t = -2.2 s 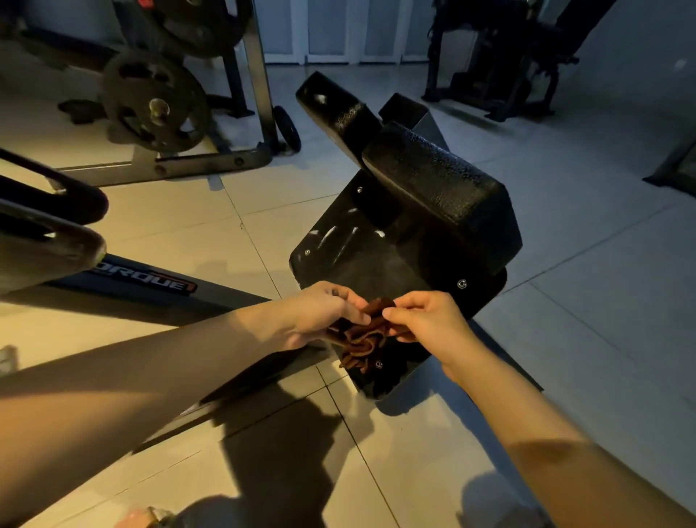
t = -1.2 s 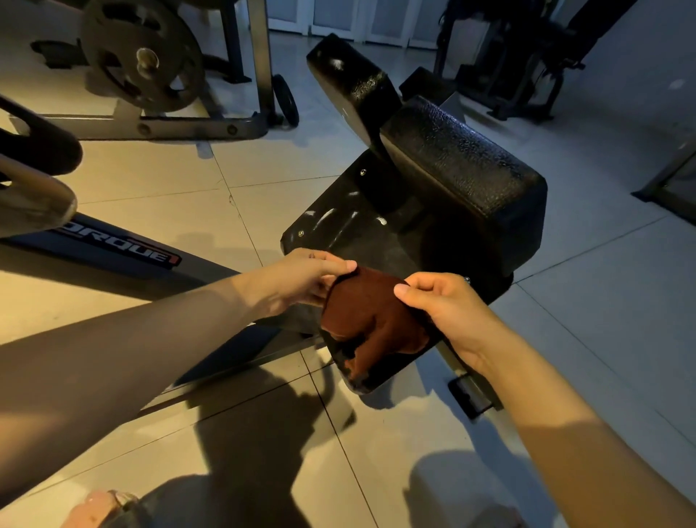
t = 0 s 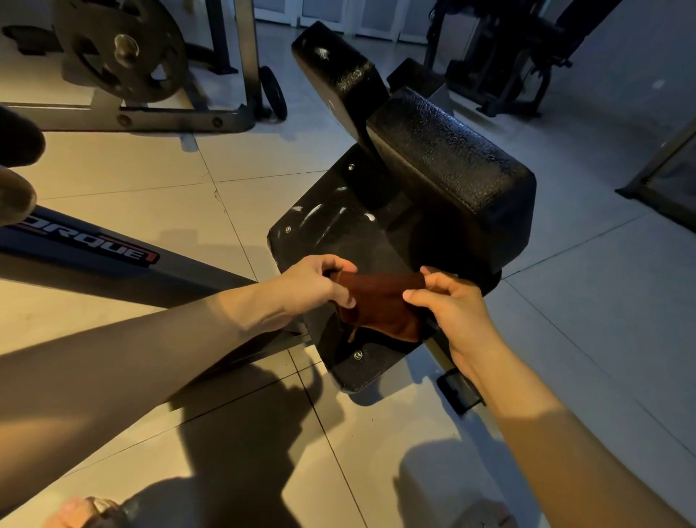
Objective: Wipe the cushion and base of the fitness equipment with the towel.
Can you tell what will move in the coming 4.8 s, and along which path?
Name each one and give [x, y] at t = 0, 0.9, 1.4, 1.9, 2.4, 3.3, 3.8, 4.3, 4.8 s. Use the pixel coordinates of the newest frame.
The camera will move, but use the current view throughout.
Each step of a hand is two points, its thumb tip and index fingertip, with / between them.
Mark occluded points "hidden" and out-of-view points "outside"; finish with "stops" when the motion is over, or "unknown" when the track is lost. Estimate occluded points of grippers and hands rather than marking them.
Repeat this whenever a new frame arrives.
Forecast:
brown towel: [381, 304] [376, 324] [343, 264] [397, 255] [405, 259] [357, 248] [350, 258] [333, 267] [361, 297]
left hand: [351, 299]/[357, 277] [376, 281]/[376, 299] [352, 262]/[338, 255] [403, 256]/[397, 249] [409, 260]/[408, 246] [360, 235]/[361, 239] [351, 247]/[347, 244] [335, 268]/[332, 260] [358, 303]/[362, 287]
right hand: [404, 292]/[408, 285] [387, 293]/[395, 286] [428, 313]/[430, 293] [441, 332]/[433, 309] [438, 337]/[429, 308] [412, 346]/[435, 303] [408, 338]/[433, 303] [407, 338]/[434, 305] [409, 339]/[441, 303]

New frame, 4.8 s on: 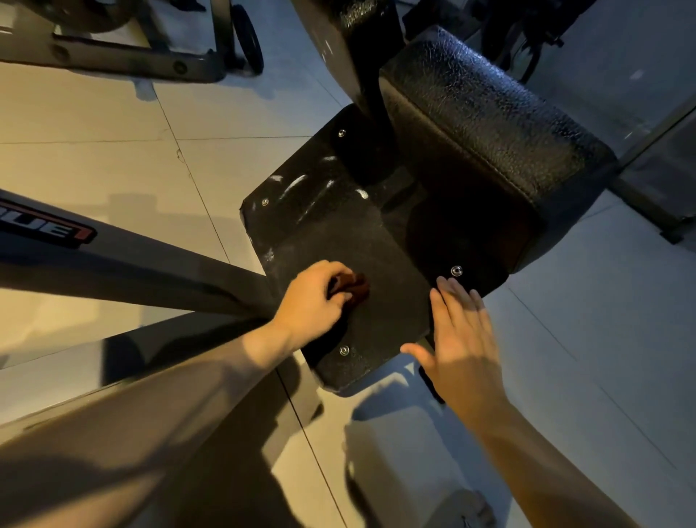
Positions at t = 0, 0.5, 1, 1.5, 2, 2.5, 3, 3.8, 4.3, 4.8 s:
brown towel: [351, 287] [391, 350] [353, 360] [348, 382] [364, 366] [356, 314] [336, 286] [330, 283] [347, 260] [299, 290]
left hand: [347, 294]/[352, 276] [379, 359]/[394, 343] [350, 366]/[357, 352] [346, 377]/[354, 370] [367, 355]/[376, 342] [359, 299]/[356, 292] [335, 272]/[331, 258] [329, 265]/[337, 252] [343, 244]/[352, 233] [295, 281]/[304, 269]
right hand: [404, 337]/[440, 297] [413, 348]/[438, 293] [408, 348]/[437, 291] [406, 347]/[434, 288] [409, 347]/[435, 291] [408, 349]/[436, 293] [405, 355]/[437, 295] [395, 351]/[434, 296] [396, 353]/[434, 296] [394, 342]/[434, 293]

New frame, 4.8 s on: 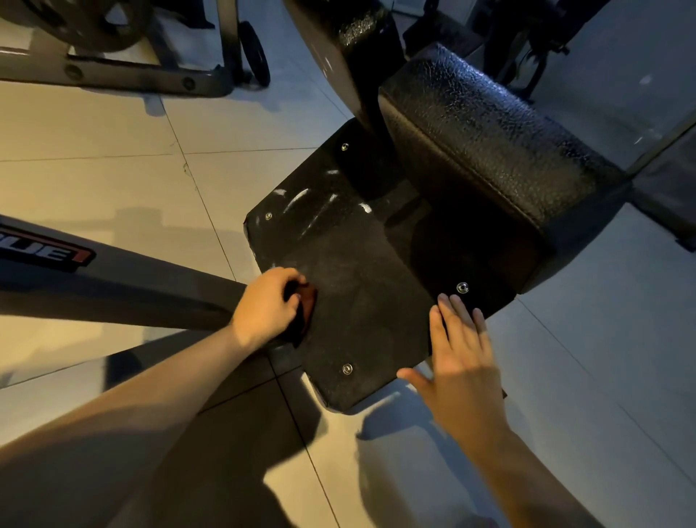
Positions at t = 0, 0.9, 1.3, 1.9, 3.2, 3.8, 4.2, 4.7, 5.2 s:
brown towel: [301, 306] [361, 357] [488, 373] [676, 295] [591, 240] [574, 284] [607, 283] [634, 172] [584, 84]
left hand: [297, 297]/[306, 284] [359, 330]/[365, 305] [472, 342]/[467, 320] [675, 242]/[654, 252] [577, 183]/[527, 222] outside/[593, 219] [645, 180]/[578, 206] [587, 188]/[540, 216] [616, 59]/[577, 72]
right hand: [398, 362]/[439, 310] [407, 345]/[410, 352] [495, 346]/[500, 321] [627, 318]/[658, 206] [619, 269]/[615, 215] [568, 297]/[585, 273] [599, 293]/[616, 262] [637, 162]/[633, 140] [592, 58]/[572, 40]

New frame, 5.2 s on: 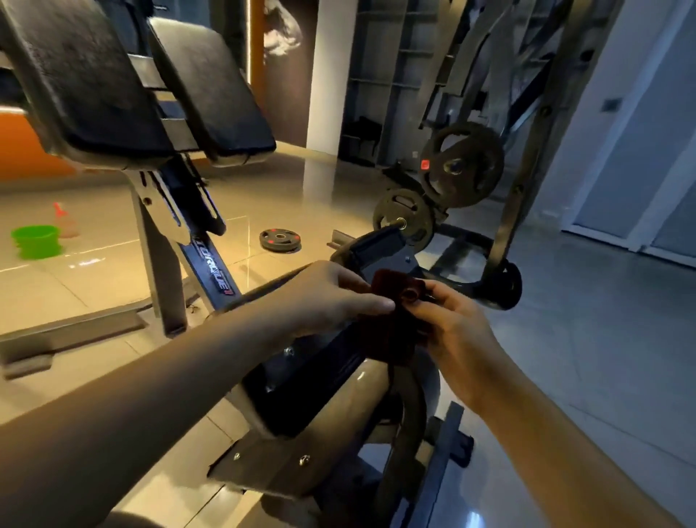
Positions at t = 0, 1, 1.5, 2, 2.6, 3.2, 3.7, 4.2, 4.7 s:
brown towel: [393, 316] [565, 329] [534, 322] [446, 278] [413, 265] [406, 234] [394, 224] stops
left hand: [391, 301]/[380, 302] [573, 320]/[558, 313] [537, 311]/[533, 311] [442, 269]/[423, 248] [431, 279]/[404, 243] [428, 283]/[401, 244] [425, 269]/[400, 241] [418, 269]/[401, 242] [418, 260]/[401, 245]
right hand: [410, 303]/[398, 285] [573, 307]/[550, 300] [526, 302]/[529, 288] [448, 265]/[440, 253] [412, 249]/[403, 248] [404, 232]/[403, 222] [395, 227]/[393, 218] [402, 226]/[400, 217] [397, 225]/[396, 212]

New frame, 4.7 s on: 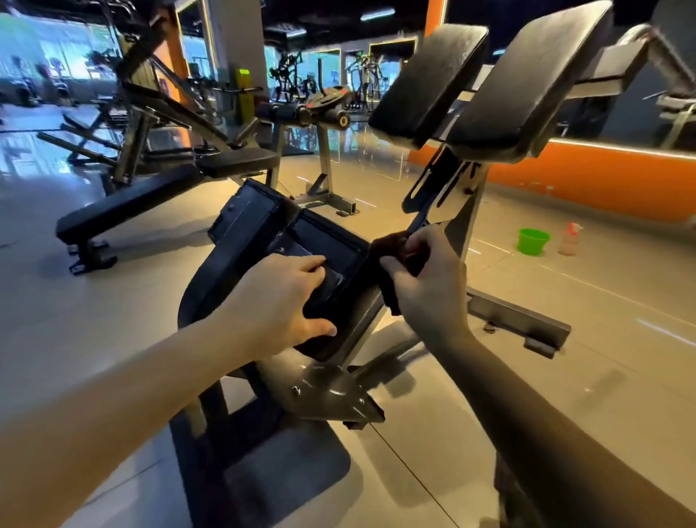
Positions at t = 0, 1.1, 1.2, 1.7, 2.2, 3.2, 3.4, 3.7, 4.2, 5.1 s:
brown towel: [394, 261] [392, 226] [382, 224] [389, 231] [388, 236] [369, 220] [368, 223] [364, 224] [354, 213] [364, 217]
left hand: [341, 322]/[329, 260] [394, 263]/[342, 241] [394, 266]/[347, 240] [395, 262]/[342, 256] [411, 262]/[357, 259] [397, 268]/[355, 258] [404, 268]/[356, 255] [403, 267]/[354, 256] [412, 267]/[350, 256] [404, 268]/[364, 256]
right hand: [383, 257]/[403, 240] [382, 236]/[379, 220] [372, 230]/[369, 214] [385, 241]/[383, 225] [389, 246]/[384, 231] [368, 228]/[363, 219] [364, 228]/[358, 217] [349, 219]/[352, 209] [342, 210]/[338, 201] [353, 209]/[343, 195]

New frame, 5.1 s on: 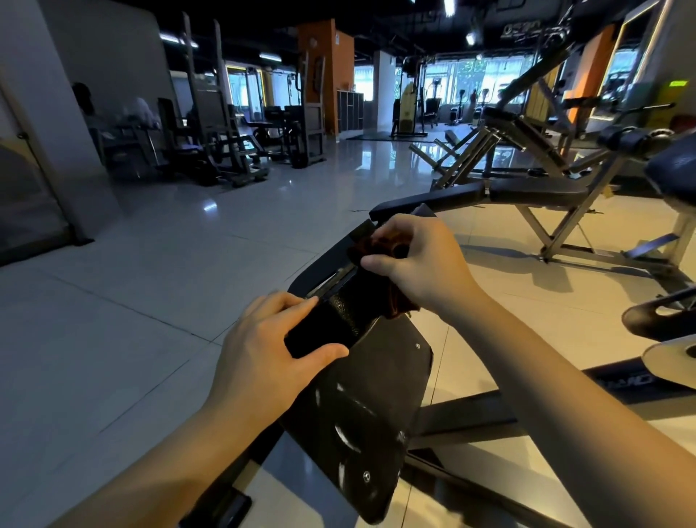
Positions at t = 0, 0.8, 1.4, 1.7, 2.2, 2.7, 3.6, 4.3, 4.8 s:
brown towel: [385, 272] [383, 303] [401, 302] [422, 331] [426, 376] [398, 408] [425, 404] [386, 315] [350, 337]
left hand: [345, 347]/[327, 305] [340, 350]/[326, 300] [314, 345]/[319, 304] [355, 335]/[347, 318] [408, 371]/[397, 334] [370, 400]/[381, 393] [365, 393]/[363, 390] [353, 348]/[324, 300] [354, 348]/[326, 304]
right hand: [361, 256]/[371, 238] [358, 270]/[367, 255] [396, 278]/[401, 265] [432, 307]/[431, 293] [448, 353]/[436, 339] [423, 384]/[414, 390] [435, 361]/[435, 375] [392, 304]/[397, 304] [352, 330]/[349, 324]

